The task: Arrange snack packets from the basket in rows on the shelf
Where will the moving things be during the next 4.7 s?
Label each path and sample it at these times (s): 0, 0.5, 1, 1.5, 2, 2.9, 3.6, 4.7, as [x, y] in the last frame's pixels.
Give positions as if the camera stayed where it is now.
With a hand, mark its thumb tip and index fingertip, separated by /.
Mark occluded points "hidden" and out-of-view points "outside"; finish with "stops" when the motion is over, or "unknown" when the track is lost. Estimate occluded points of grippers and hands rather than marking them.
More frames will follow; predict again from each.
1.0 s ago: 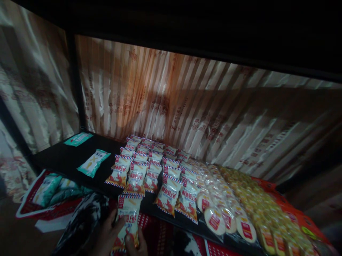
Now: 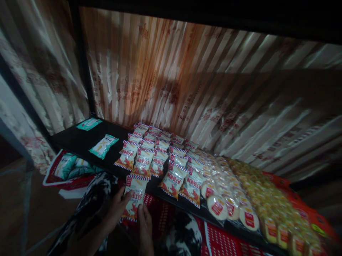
white and orange snack packet with striped edges: [134, 197] [136, 197] [140, 196] [143, 191] [145, 185] [152, 171] [155, 171] [161, 172]
left hand: [133, 190]/[132, 190] [133, 189]/[133, 190] [135, 188]/[137, 191] [139, 186]/[139, 183] [142, 181]/[142, 178] [146, 169]/[145, 164] [150, 170]/[148, 165] [157, 177]/[160, 166]
right hand: [142, 205]/[136, 198] [142, 205]/[135, 200] [144, 205]/[140, 201] [147, 205]/[148, 196] [149, 204]/[151, 196] [154, 194]/[156, 183] [168, 188]/[175, 179] [170, 186]/[176, 178]

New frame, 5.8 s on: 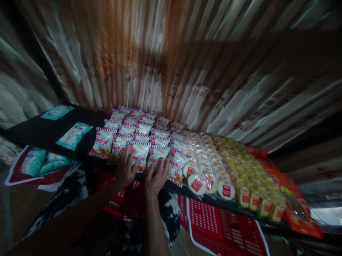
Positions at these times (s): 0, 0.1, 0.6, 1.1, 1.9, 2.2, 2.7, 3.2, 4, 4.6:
left hand: [136, 163]/[135, 150] [136, 163]/[136, 151] [137, 163]/[137, 150] [147, 173]/[153, 163] [155, 175]/[161, 167] [154, 174]/[161, 166] [154, 175]/[162, 168] [155, 174]/[162, 165] [156, 172]/[161, 161] [155, 172]/[161, 161]
right hand: [154, 167]/[162, 158] [153, 166]/[160, 157] [153, 166]/[160, 157] [154, 170]/[160, 160] [168, 167]/[183, 164] [173, 168]/[186, 163] [171, 165]/[179, 158] [169, 165]/[177, 157] [166, 164]/[176, 155] [160, 164]/[165, 154]

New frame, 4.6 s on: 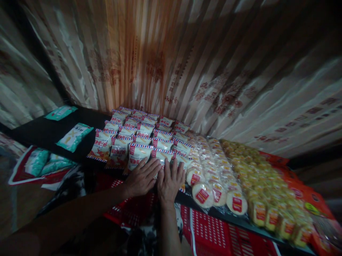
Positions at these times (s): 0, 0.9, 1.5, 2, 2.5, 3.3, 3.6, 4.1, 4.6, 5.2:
white and orange snack packet with striped edges: [138, 157] [139, 159] [138, 159] [137, 160] [138, 160] [134, 163] [131, 161] [136, 160] [138, 158] [139, 158]
left hand: [155, 179]/[162, 167] [139, 168]/[144, 156] [138, 166]/[144, 153] [139, 168]/[143, 155] [140, 169]/[145, 156] [134, 170]/[139, 158] [122, 163]/[126, 150] [120, 159]/[124, 147] stops

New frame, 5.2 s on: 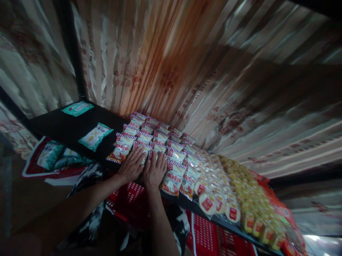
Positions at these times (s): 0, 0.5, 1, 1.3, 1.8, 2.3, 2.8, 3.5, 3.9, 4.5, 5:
left hand: [143, 165]/[146, 154] [143, 167]/[146, 154] [144, 167]/[148, 155] [144, 167]/[148, 155] [141, 163]/[145, 151] [130, 154]/[131, 141] [130, 154]/[133, 143] [129, 154]/[131, 143] [129, 155]/[131, 143] [129, 156]/[132, 144] [132, 162]/[136, 150]
right hand: [149, 161]/[154, 152] [162, 172]/[172, 164] [159, 170]/[168, 163] [159, 170]/[168, 163] [160, 170]/[168, 163] [159, 170]/[167, 163] [159, 169]/[167, 163] [158, 170]/[167, 163] [155, 172]/[165, 164] [154, 172]/[163, 164] [157, 174]/[168, 168]

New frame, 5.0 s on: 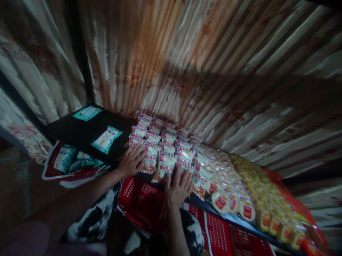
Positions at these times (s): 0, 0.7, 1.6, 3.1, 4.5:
left hand: [144, 164]/[148, 152] [150, 175]/[158, 164] [160, 177]/[166, 165] stops
right hand: [169, 175]/[180, 168] [179, 178]/[188, 172] [181, 177]/[191, 170] [194, 182]/[201, 177] [197, 179]/[203, 175]

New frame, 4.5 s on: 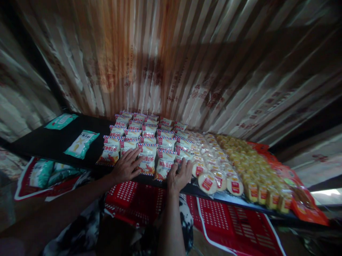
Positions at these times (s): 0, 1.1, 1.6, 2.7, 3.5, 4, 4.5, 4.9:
right hand: [178, 164]/[184, 160] [170, 163]/[181, 159] [166, 163]/[178, 158] [149, 172]/[157, 162] [141, 172]/[143, 160] [147, 166]/[155, 155] [145, 162]/[154, 153] [147, 161]/[153, 152]

